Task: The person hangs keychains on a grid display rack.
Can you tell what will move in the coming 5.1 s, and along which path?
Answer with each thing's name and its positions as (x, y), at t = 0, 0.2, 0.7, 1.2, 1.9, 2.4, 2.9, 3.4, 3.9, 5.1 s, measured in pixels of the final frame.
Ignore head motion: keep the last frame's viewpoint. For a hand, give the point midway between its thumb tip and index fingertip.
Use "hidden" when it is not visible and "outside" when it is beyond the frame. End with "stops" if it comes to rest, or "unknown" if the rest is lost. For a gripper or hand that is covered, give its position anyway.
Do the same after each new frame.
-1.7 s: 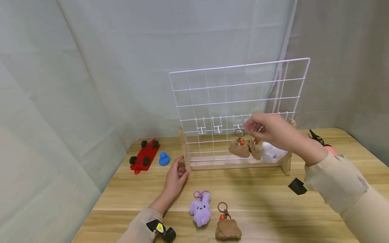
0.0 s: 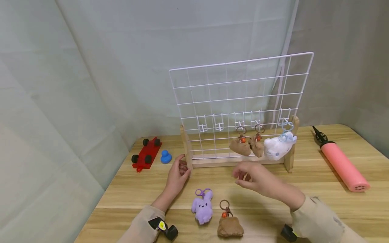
brown capybara plush keychain: (230, 226) (230, 226) (230, 226) (230, 226) (230, 226) (230, 227) (230, 227) (230, 227) (229, 227) (228, 211)
right hand: (228, 181) (228, 183) (224, 190) (222, 199) (217, 205) (218, 205) (218, 205) (217, 205) (218, 206) (223, 190)

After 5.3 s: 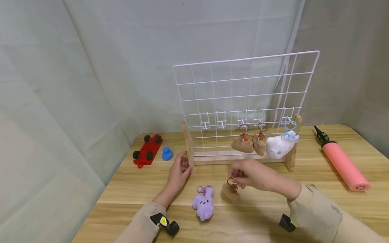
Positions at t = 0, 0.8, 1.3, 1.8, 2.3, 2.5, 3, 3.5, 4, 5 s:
brown capybara plush keychain: (230, 194) (230, 178) (226, 163) (224, 149) (221, 145) (224, 145) (223, 145) stops
right hand: (226, 182) (226, 161) (223, 145) (222, 130) (220, 126) (220, 126) (221, 126) (220, 125) (221, 129) (213, 160)

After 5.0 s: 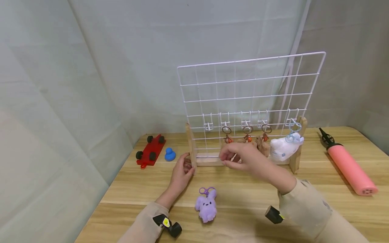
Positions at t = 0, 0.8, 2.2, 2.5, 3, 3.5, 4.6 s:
right hand: (216, 162) (207, 180) (206, 193) (206, 194) (206, 193) (205, 193) (203, 189)

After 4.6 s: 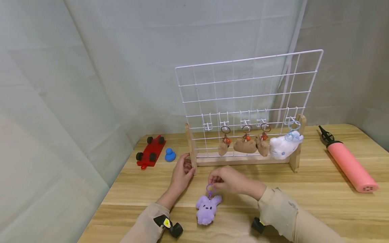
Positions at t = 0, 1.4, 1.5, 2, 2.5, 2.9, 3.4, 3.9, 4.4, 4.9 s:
purple bunny plush keychain: (207, 209) (215, 180) (215, 177) (213, 168) (211, 159) (210, 151) (210, 144) stops
right hand: (204, 188) (206, 165) (205, 164) (205, 152) (202, 141) (201, 132) (201, 128) (201, 128) (202, 128) (202, 125)

